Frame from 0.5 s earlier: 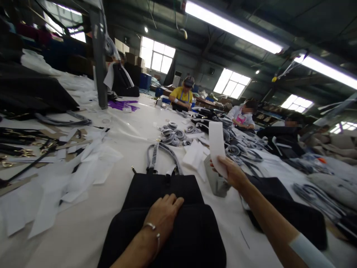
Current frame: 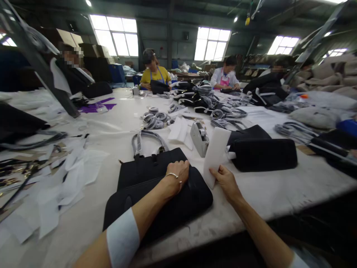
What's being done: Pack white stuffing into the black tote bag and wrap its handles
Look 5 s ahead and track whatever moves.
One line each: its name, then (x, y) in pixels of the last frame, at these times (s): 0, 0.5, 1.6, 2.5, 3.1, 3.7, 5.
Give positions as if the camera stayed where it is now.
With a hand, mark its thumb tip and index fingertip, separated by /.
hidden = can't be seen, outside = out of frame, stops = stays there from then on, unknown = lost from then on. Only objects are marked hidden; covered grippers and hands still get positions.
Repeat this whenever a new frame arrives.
black tote bag: (156, 190) (149, 197) (155, 194) (157, 193) (161, 189) (162, 188) (161, 182)
white foam strip: (215, 155) (218, 150) (187, 146) (181, 148) (185, 150) hidden (187, 148)
left hand: (184, 165)/(186, 167) (194, 164)/(189, 164) (190, 156)/(187, 159) (173, 147)/(174, 146) (174, 148)/(174, 148) (177, 148)/(176, 147) (183, 151)/(182, 153)
right hand: (210, 167)/(211, 169) (214, 160)/(213, 167) (191, 168)/(199, 168) (187, 167)/(187, 166) (197, 180)/(203, 183) (198, 184)/(207, 186) (202, 179)/(204, 180)

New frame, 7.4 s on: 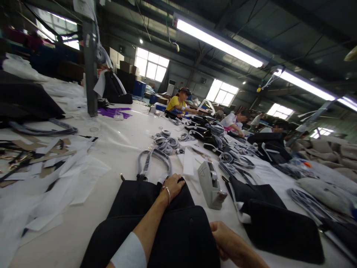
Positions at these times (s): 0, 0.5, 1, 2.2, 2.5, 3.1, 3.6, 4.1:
left hand: (184, 182)/(184, 180) (184, 184)/(184, 182) (188, 187)/(189, 186) (185, 185)/(186, 183) (186, 186)/(187, 184) (185, 183)/(185, 181) stops
right hand: (207, 243)/(210, 244) (213, 251)/(221, 253) (209, 254)/(218, 264) unknown

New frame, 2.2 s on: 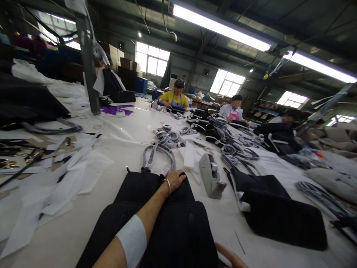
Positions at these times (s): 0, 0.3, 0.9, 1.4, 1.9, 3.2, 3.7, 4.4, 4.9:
black tote bag: (153, 220) (152, 219) (152, 217) (153, 219) (151, 218) (150, 218) (149, 219) (152, 224) (158, 228)
left hand: (185, 176)/(186, 175) (186, 177)/(187, 176) (184, 174)/(185, 173) (185, 172)/(186, 171) (186, 174)/(186, 173) (186, 175)/(186, 176) (183, 174)/(183, 172) (193, 210)/(193, 195) (192, 213)/(197, 203)

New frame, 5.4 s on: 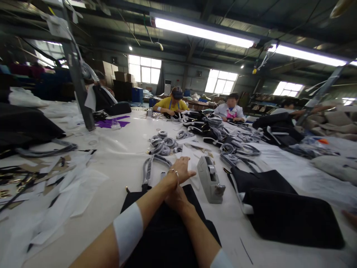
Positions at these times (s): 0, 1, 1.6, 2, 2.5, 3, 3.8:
black tote bag: (156, 248) (158, 253) (157, 262) (159, 255) (158, 249) stops
white foam strip: hidden (58, 210) outside outside (101, 195) (106, 191) (128, 196)
left hand: (193, 175)/(189, 162) (17, 191)/(22, 189) (45, 260)/(36, 231) (63, 230)/(63, 229) (99, 188)/(90, 190) (115, 206)/(125, 206) (113, 242)/(100, 248)

